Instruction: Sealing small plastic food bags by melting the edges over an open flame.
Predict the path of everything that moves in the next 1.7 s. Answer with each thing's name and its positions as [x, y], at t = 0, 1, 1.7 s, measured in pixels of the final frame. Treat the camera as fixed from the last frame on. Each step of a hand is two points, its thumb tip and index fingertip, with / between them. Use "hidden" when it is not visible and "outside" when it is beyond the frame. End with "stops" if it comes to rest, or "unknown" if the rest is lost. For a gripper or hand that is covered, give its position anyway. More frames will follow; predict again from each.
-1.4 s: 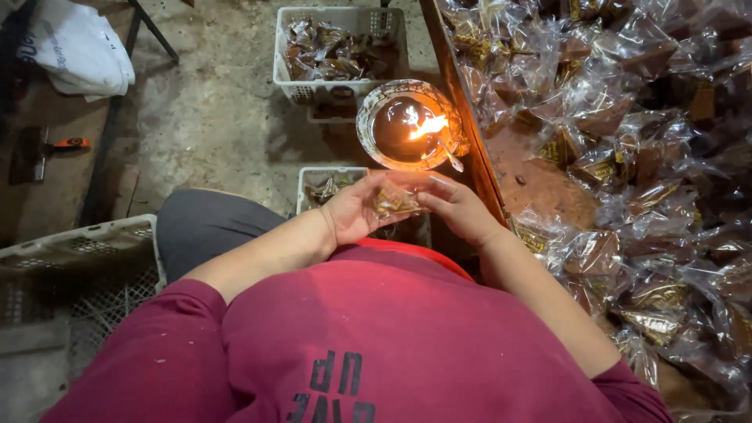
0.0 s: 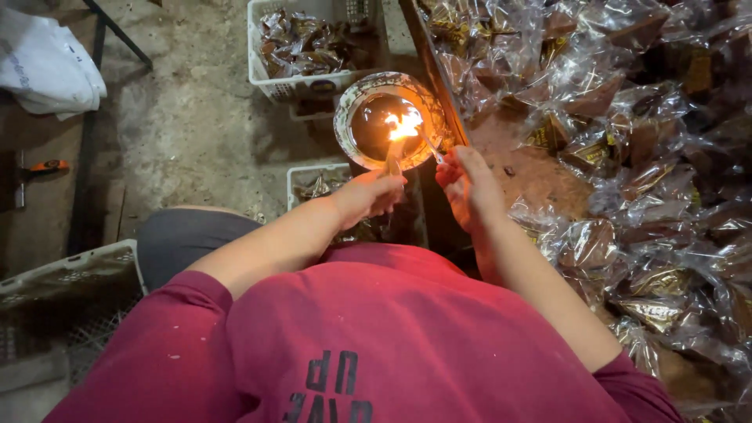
small clear plastic food bag: [391, 165] [401, 215] hidden
left hand: [405, 182]/[401, 189] [399, 200]/[405, 193] [377, 203]/[368, 200]
right hand: [456, 149]/[453, 155] [407, 181]/[418, 189] [526, 148]/[572, 111]

